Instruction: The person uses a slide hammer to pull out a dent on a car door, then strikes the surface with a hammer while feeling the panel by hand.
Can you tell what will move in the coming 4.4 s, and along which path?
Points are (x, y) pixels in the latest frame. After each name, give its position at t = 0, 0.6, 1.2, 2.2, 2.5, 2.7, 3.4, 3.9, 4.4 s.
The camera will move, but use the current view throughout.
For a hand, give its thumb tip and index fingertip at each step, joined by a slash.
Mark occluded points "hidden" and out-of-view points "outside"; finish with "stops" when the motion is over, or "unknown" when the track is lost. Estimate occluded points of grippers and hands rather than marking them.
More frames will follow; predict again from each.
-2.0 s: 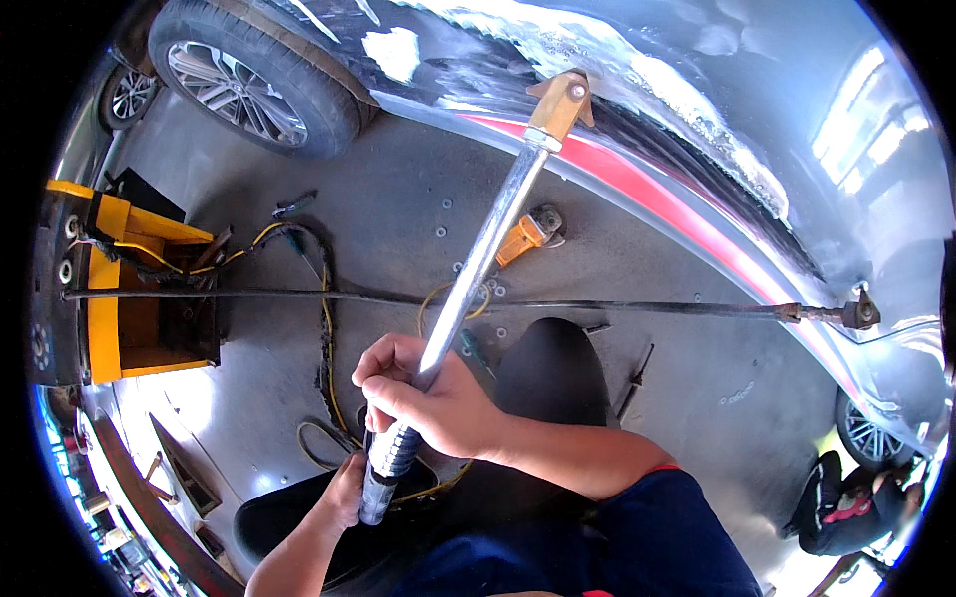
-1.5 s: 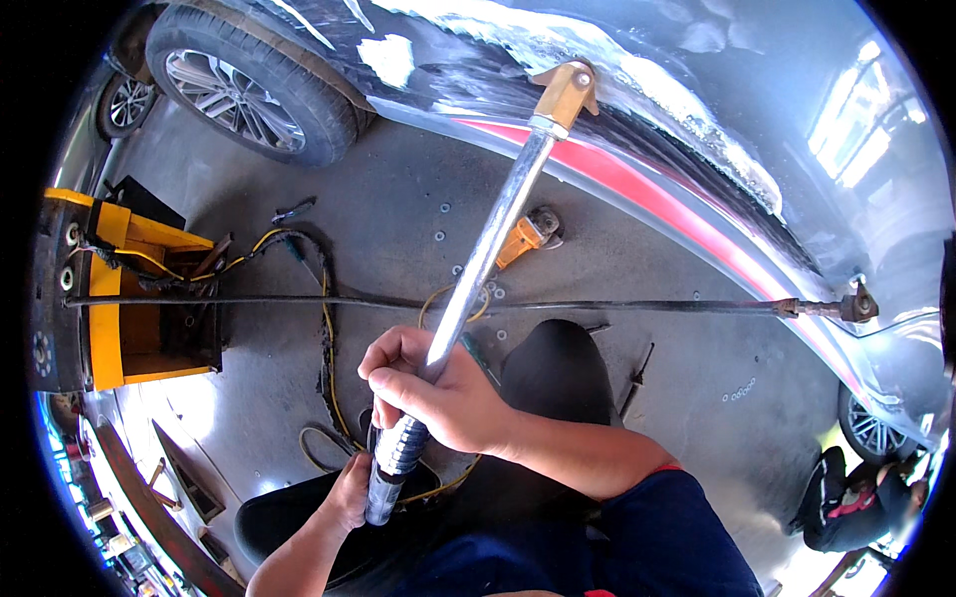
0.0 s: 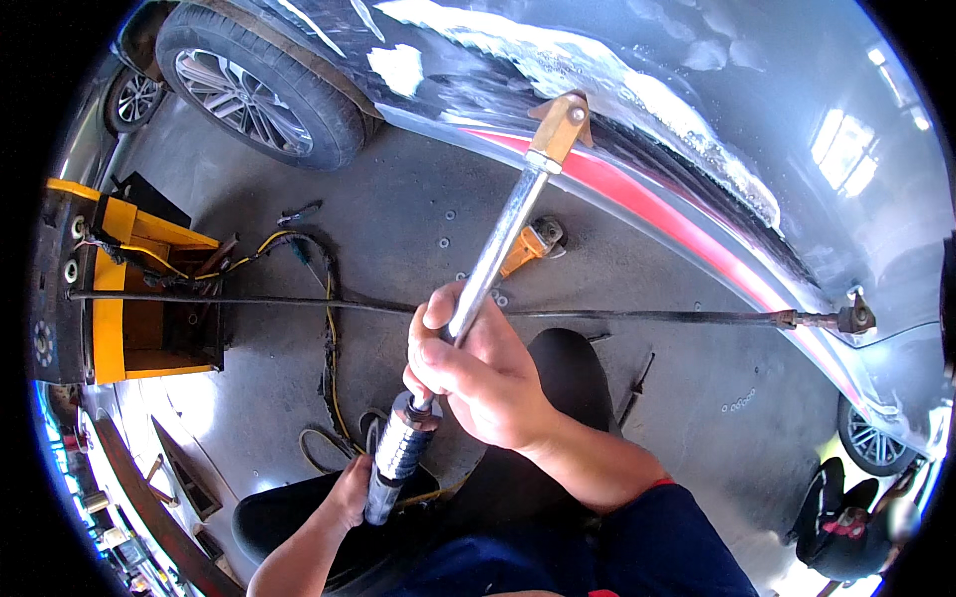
left hand: (375, 448)/(398, 456) (364, 448)/(390, 455) (355, 438)/(383, 441) (352, 432)/(372, 440) (370, 442)/(389, 449) (371, 444)/(392, 452) (373, 448)/(394, 454) (369, 446)/(394, 461) (356, 443)/(389, 455)
right hand: (430, 346)/(438, 314) (438, 318)/(446, 308) (385, 381)/(384, 360) (403, 354)/(424, 306) (416, 359)/(435, 317) (419, 357)/(437, 315) (420, 356)/(438, 320) (417, 321)/(407, 295) (385, 386)/(379, 343)

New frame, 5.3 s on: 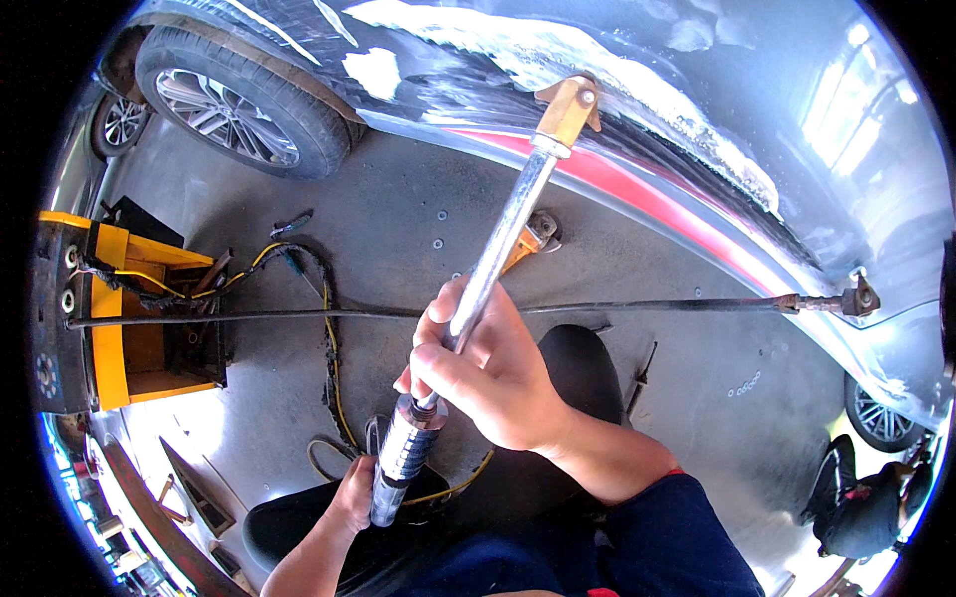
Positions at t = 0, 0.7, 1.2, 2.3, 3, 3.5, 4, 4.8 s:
chrome slide hammer dent puller with brass tip: (475, 298) (472, 303) (486, 307) (470, 298) (477, 281) (464, 274) (469, 282) (450, 282)
left hand: (373, 455)/(398, 464) (364, 445)/(390, 454) (356, 444)/(386, 448) (373, 457)/(397, 463) (350, 439)/(373, 438) (374, 431)/(395, 443) (377, 440)/(401, 449) (335, 428)/(361, 425)
right hand: (422, 358)/(440, 313) (392, 356)/(384, 329) (386, 392)/(381, 349) (396, 378)/(407, 348) (378, 365)/(379, 319) (385, 354)/(398, 330) (396, 350)/(404, 327) (362, 367)/(362, 346)

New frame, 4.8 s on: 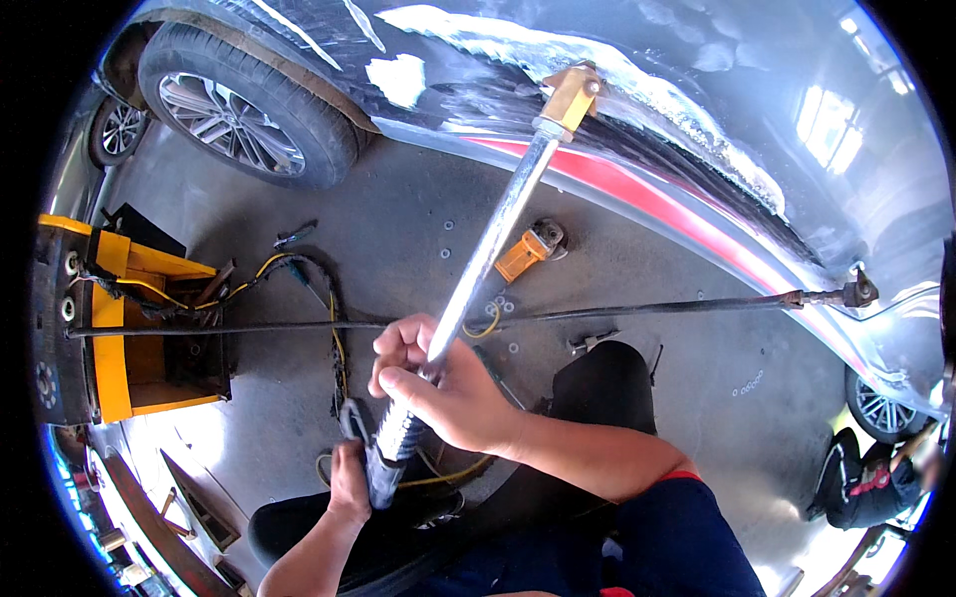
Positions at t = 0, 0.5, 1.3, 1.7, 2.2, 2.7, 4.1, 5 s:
chrome slide hammer dent puller with brass tip: (468, 290) (483, 293) (485, 295) (483, 290) (488, 304) (495, 291) (491, 294) (510, 346)
left hand: (349, 438)/(374, 435) (398, 456)/(415, 465) (384, 442)/(411, 456) (383, 434)/(408, 445) (404, 453)/(420, 466) (396, 447)/(421, 458) (399, 448)/(420, 456) (384, 458)/(402, 463)
right hand: (392, 374)/(390, 352) (421, 393)/(421, 381) (408, 358)/(396, 340) (406, 379)/(398, 364) (431, 381)/(439, 354) (429, 374)/(428, 357) (439, 371)/(453, 325) (418, 408)/(418, 398)

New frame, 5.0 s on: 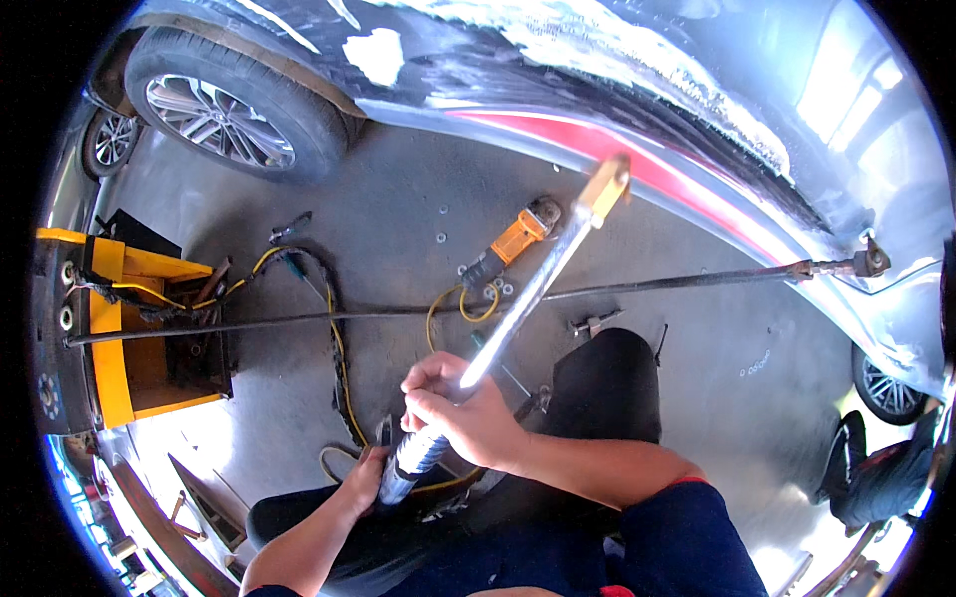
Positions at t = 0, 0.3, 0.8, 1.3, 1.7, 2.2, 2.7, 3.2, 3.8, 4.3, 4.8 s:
chrome slide hammer dent puller with brass tip: (506, 328) (481, 276) (483, 280) (479, 275) (482, 282) (484, 276) (488, 276) (470, 261) (493, 272) (499, 270) (482, 259)
left hand: (383, 448)/(402, 453) (398, 439)/(419, 447) (388, 445)/(416, 455) (371, 442)/(391, 440) (405, 452)/(423, 459) (402, 451)/(421, 461) (394, 446)/(417, 458) (343, 427)/(360, 420) (395, 442)/(418, 453) (388, 446)/(413, 456) (352, 424)/(368, 422)
right hand: (410, 394)/(410, 383) (393, 369)/(390, 358) (399, 339)/(390, 327) (396, 372)/(394, 336) (422, 378)/(435, 348) (425, 362)/(437, 339) (422, 319)/(410, 294) (402, 355)/(401, 314) (429, 359)/(427, 349) (437, 289)/(422, 275) (401, 353)/(400, 308)

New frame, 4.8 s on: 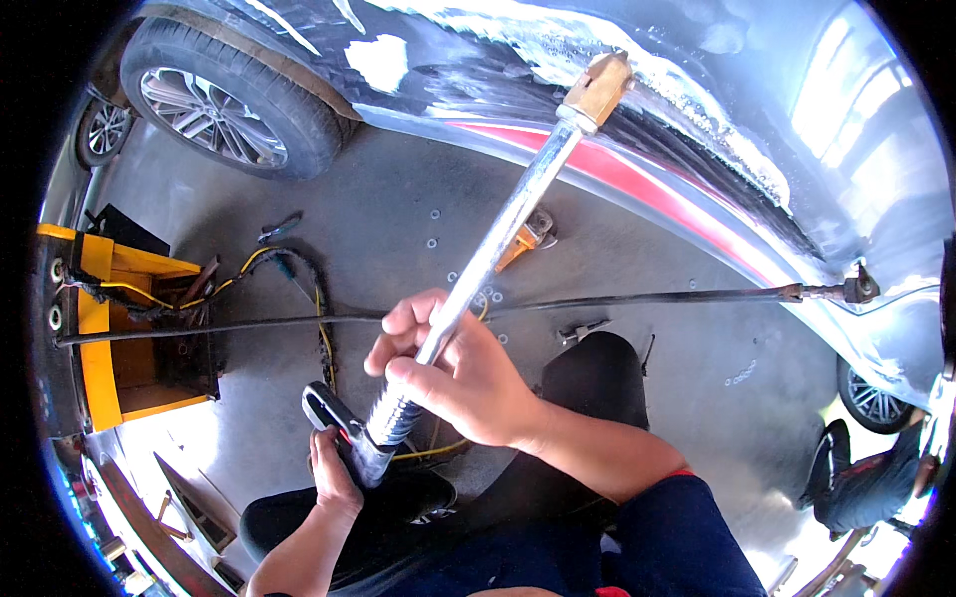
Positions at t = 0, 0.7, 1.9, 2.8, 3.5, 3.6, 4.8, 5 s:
chrome slide hammer dent puller with brass tip: (476, 272) (484, 281) (471, 279) (481, 275) (469, 253) (478, 252) (455, 230) (450, 241)
left hand: (343, 432)/(359, 430) (393, 447)/(415, 457) (403, 462)/(415, 473) (391, 440)/(406, 450) (392, 431)/(402, 435) (388, 421)/(400, 427) (340, 385)/(371, 387) (382, 414)/(395, 420)
right hand: (398, 373)/(397, 327) (411, 373)/(396, 354) (405, 373)/(408, 353) (391, 383)/(385, 365) (381, 345)/(378, 338) (386, 340)/(382, 337) (368, 332)/(379, 299) (379, 346)/(390, 335)

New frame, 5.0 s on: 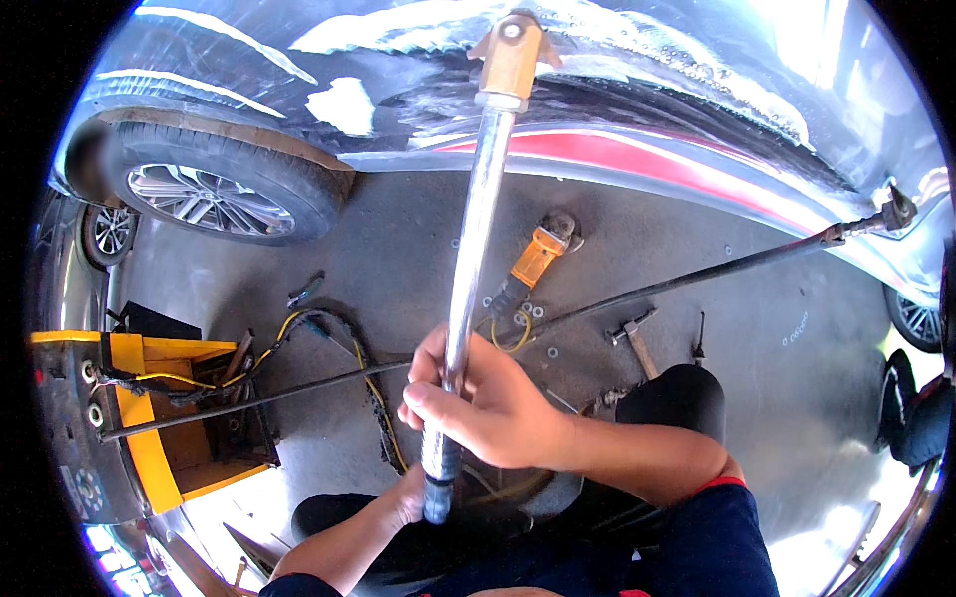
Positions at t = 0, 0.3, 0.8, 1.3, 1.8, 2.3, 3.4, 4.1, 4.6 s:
chrome slide hammer dent puller with brass tip: (469, 270) (493, 296) (514, 288) (513, 302) (518, 296) (528, 298) (499, 336) (506, 320) (480, 335)
left hand: (441, 455)/(455, 459) (466, 477)/(477, 483) (467, 473)/(484, 478) (465, 483)/(486, 487) (470, 483)/(490, 486) (458, 489)/(481, 485) (445, 516)/(467, 509) (441, 510)/(466, 506) (425, 517)/(456, 514)
right hand: (412, 398)/(422, 384) (451, 396)/(450, 412) (464, 385)/(462, 405) (467, 389)/(469, 418) (476, 398)/(475, 420) (479, 410)/(482, 433) (433, 475)/(425, 472) (432, 456)/(416, 451) (426, 463)/(411, 447)

